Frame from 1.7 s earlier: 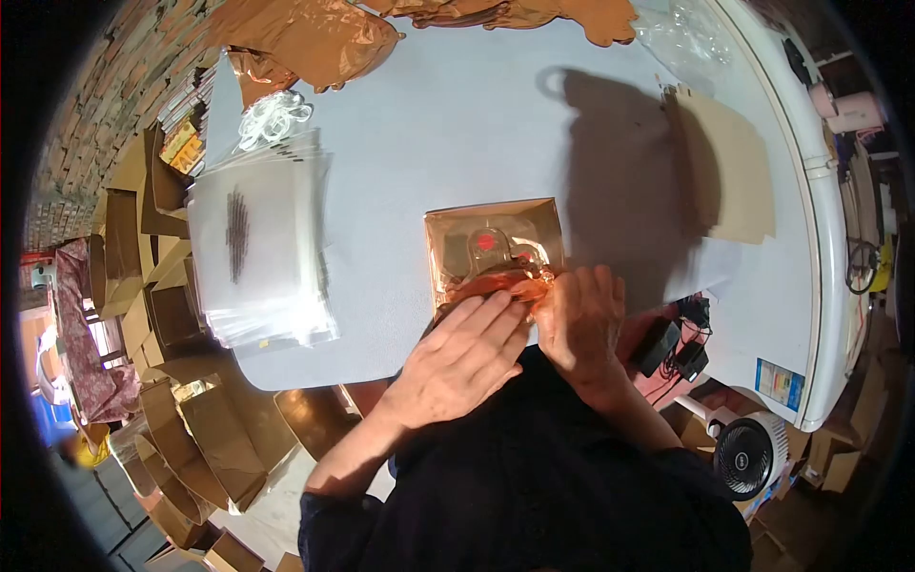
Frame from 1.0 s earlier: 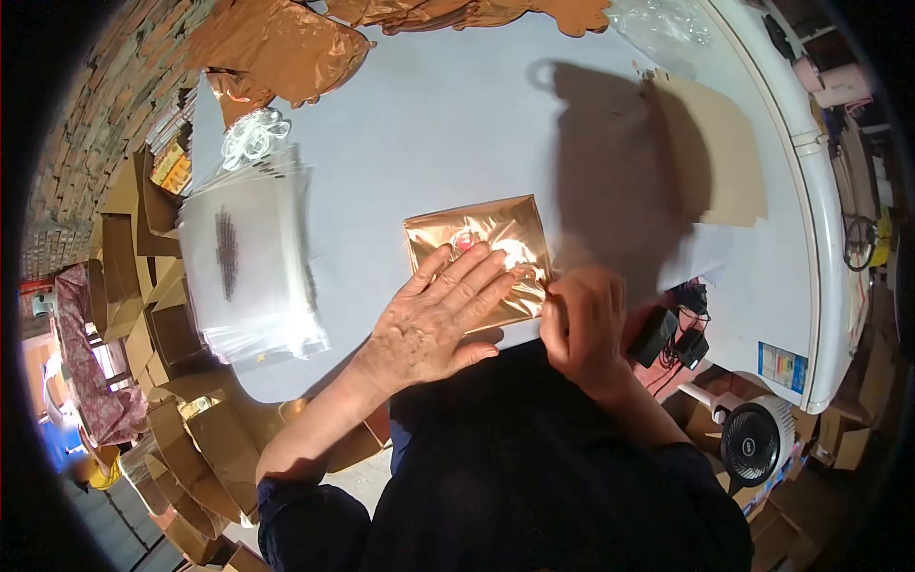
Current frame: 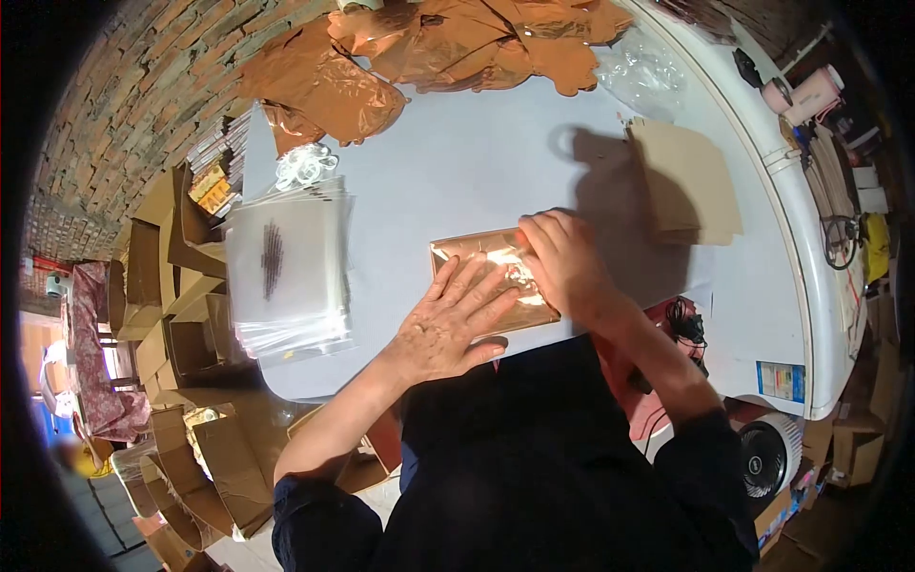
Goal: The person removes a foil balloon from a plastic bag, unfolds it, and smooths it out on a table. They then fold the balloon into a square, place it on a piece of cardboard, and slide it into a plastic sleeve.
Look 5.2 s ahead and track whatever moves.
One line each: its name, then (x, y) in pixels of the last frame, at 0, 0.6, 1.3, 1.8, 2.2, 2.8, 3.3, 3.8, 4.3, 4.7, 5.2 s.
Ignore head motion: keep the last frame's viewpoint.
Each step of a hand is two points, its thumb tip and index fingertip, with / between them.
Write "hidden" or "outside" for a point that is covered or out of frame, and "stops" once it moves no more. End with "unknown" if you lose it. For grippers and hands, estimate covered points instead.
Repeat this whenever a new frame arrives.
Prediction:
folded copper foil balloon: (495, 282) (500, 300) (497, 300) (499, 305) (500, 301) (498, 302) (497, 301) (499, 299) (505, 298) (504, 315) (504, 327)
tan cardboard sheet: (685, 182) (685, 182) (685, 182) (685, 182) (685, 182) (685, 182) (685, 182) (685, 182) (685, 182) (686, 179) (654, 165)
left hand: (504, 352)/(518, 293) (498, 380)/(524, 316) (494, 381)/(524, 315) (492, 379)/(523, 313) (493, 380)/(526, 317) (492, 378)/(525, 318) (496, 376)/(527, 318) (499, 359)/(523, 311) (481, 340)/(507, 317) (483, 354)/(504, 335) (482, 357)/(501, 340)
right hand: (530, 261)/(523, 222) (526, 267)/(537, 266) (482, 257)/(494, 255) (450, 256)/(461, 250) (524, 256)/(533, 243) (530, 352)/(530, 281) (547, 340)/(537, 328) (539, 333)/(535, 322) (562, 341)/(561, 289) (651, 207)/(661, 201) (640, 198)/(639, 174)

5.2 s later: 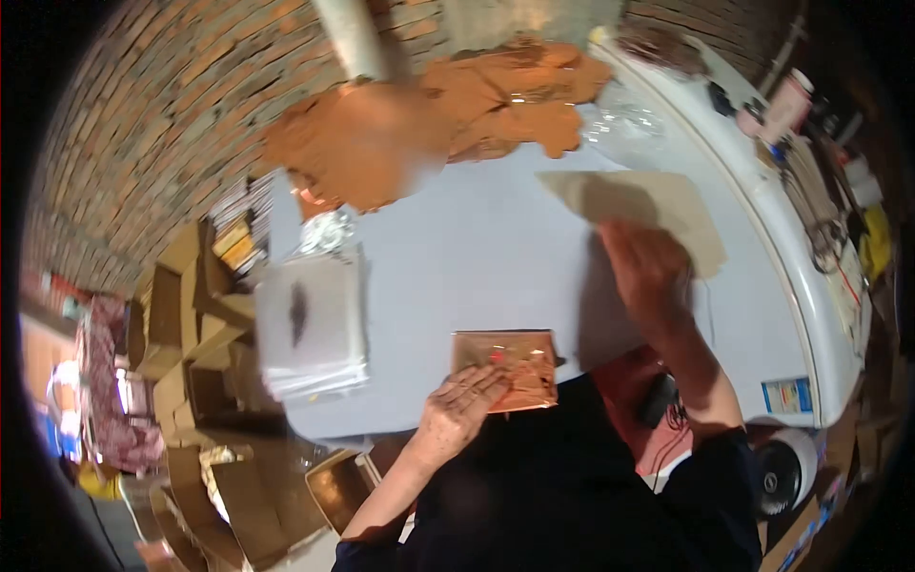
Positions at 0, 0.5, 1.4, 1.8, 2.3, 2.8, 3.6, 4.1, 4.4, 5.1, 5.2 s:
folded copper foil balloon: (505, 370) (431, 422) (431, 416) (418, 418) (423, 419) (443, 427) (463, 373) (496, 364) (509, 374) (513, 383) (514, 369)
tan cardboard sheet: (629, 214) (484, 296) (494, 308) stops
small white ribbon coil: hidden hidden hidden (342, 220) (451, 208) (499, 275) (498, 300) stops
left hand: (486, 397)/(502, 381) (397, 442)/(407, 435) (397, 438)/(409, 436) (387, 439)/(396, 432) (389, 433)/(404, 428) (409, 442)/(421, 436) (428, 391)/(439, 385) (458, 369)/(474, 371) (473, 379)/(485, 383) (488, 351)/(495, 343) (477, 346)/(485, 337)
right hand: (612, 247)/(608, 227) (430, 312)/(434, 304) (351, 202)/(346, 203) (332, 209)/(328, 208) (456, 178)/(453, 181) (500, 257)/(494, 253) (529, 310)/(516, 307) (522, 328)/(505, 325) (533, 338)/(517, 317) (520, 327)/(521, 337) (531, 311)/(532, 324)

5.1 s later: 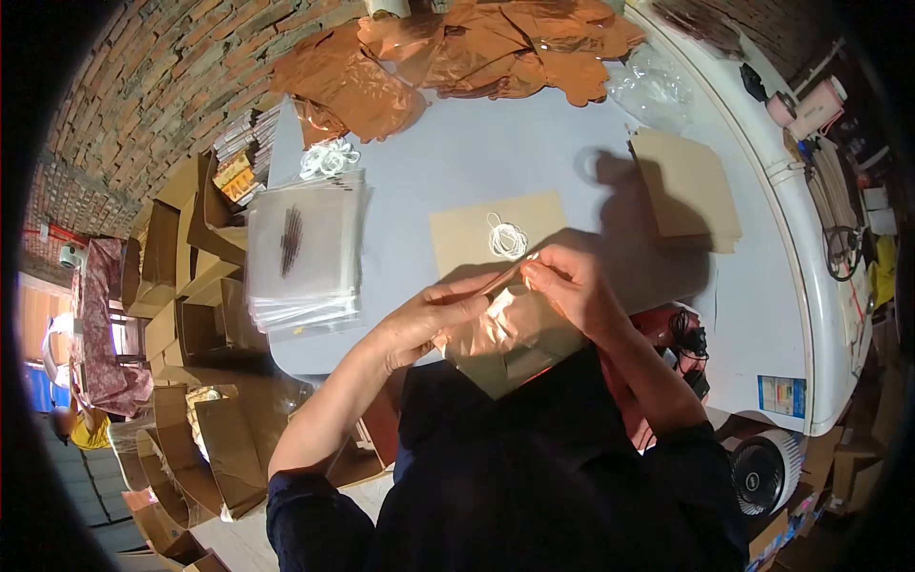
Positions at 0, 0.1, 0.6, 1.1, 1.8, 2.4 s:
folded copper foil balloon: (512, 329) (515, 313) (557, 296) (544, 260) (514, 261) (518, 257)
left hand: (489, 290)/(497, 283) (477, 283)/(486, 277) (493, 244)/(499, 214) (465, 241)/(463, 238) (456, 220)/(446, 231) (470, 216)/(456, 205)
right hand: (526, 267)/(525, 280) (540, 253)/(539, 267) (595, 237)/(588, 242) (582, 207)/(581, 225) (544, 211)/(558, 232) (544, 211)/(563, 227)

